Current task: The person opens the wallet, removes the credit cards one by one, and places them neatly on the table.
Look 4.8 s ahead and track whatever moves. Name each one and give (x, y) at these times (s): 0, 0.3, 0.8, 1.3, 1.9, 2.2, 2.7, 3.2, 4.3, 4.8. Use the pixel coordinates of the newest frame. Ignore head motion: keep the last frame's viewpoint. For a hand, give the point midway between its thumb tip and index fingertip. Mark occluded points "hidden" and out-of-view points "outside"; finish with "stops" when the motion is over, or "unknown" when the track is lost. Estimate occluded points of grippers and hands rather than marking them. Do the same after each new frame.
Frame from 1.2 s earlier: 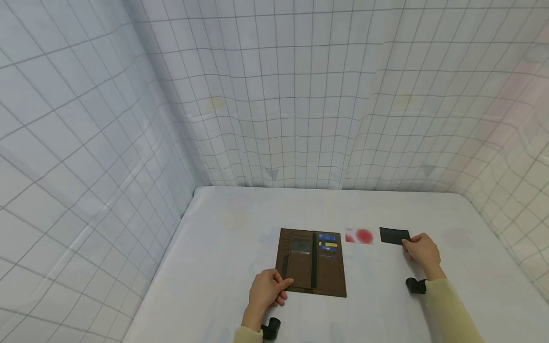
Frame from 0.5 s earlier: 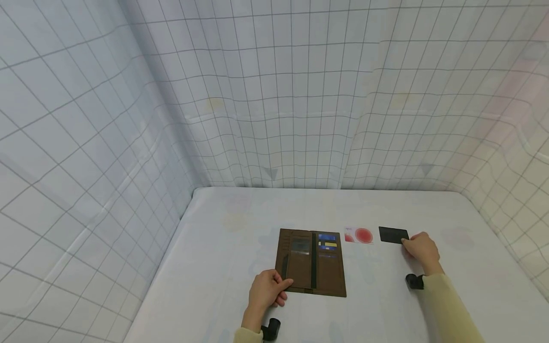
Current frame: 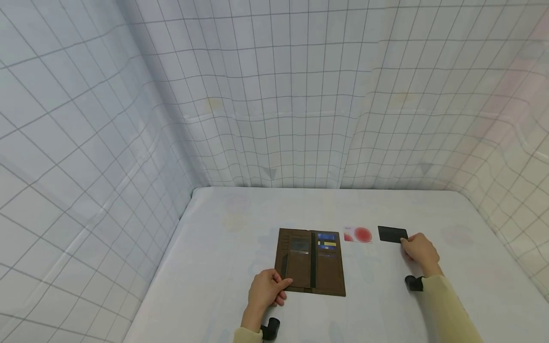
right hand: (399, 242) (398, 242) (392, 238) (326, 233) (297, 244) stops

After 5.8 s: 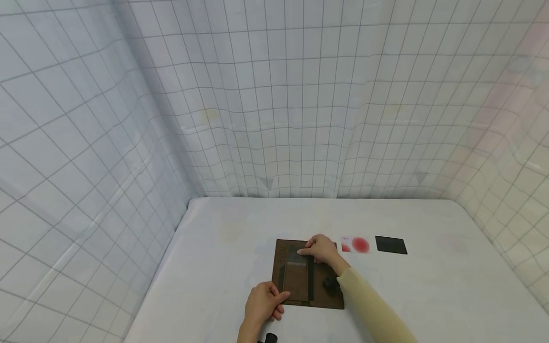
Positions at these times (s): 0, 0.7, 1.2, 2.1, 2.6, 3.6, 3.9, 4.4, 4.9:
black credit card with silver chip: (296, 250) (297, 250) (300, 243) (303, 243) (306, 242) (324, 230) (344, 224) (382, 221) (408, 231)
right hand: (294, 250) (294, 245) (298, 235) (302, 236) (307, 237) (327, 228) (348, 225) (387, 222) (413, 233)

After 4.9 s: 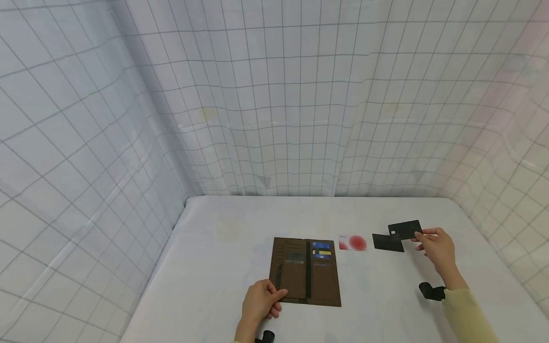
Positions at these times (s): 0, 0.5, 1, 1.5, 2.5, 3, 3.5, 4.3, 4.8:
black credit card with silver chip: (405, 230) (419, 241) (421, 245) stops
right hand: (409, 231) (424, 244) (429, 249) (430, 250) (427, 255) (425, 255) (390, 244) (295, 260) (294, 258)

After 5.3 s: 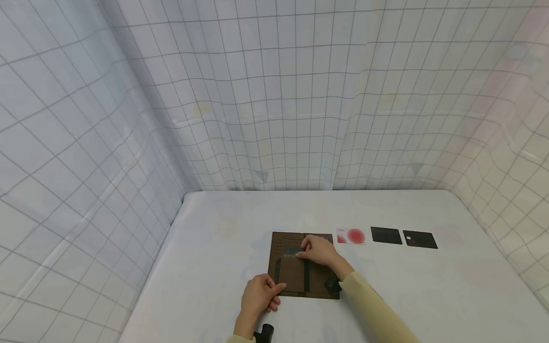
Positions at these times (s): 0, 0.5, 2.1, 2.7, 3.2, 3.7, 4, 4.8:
dark gray credit card: (293, 251) (292, 249) (294, 247) (297, 240) (298, 240) (302, 242) (302, 243) (307, 240)
right hand: (290, 251) (291, 250) (292, 242) (297, 235) (299, 236) (303, 237) (305, 241) (309, 238)

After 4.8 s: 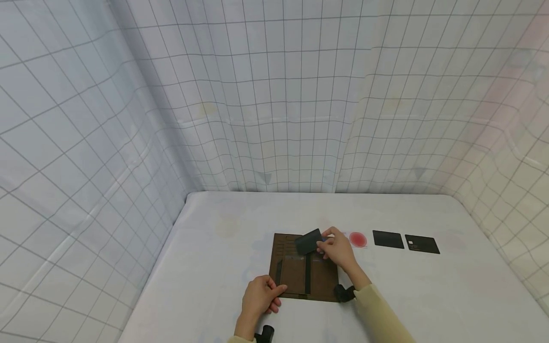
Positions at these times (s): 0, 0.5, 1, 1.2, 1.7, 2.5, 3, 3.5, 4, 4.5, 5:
dark gray credit card: (309, 242) (315, 241) (327, 238) (336, 238) (357, 245) (357, 258) stops
right hand: (311, 240) (317, 240) (330, 238) (340, 238) (360, 246) (362, 262) (362, 265) (364, 267) (365, 269) (351, 259) (293, 261)

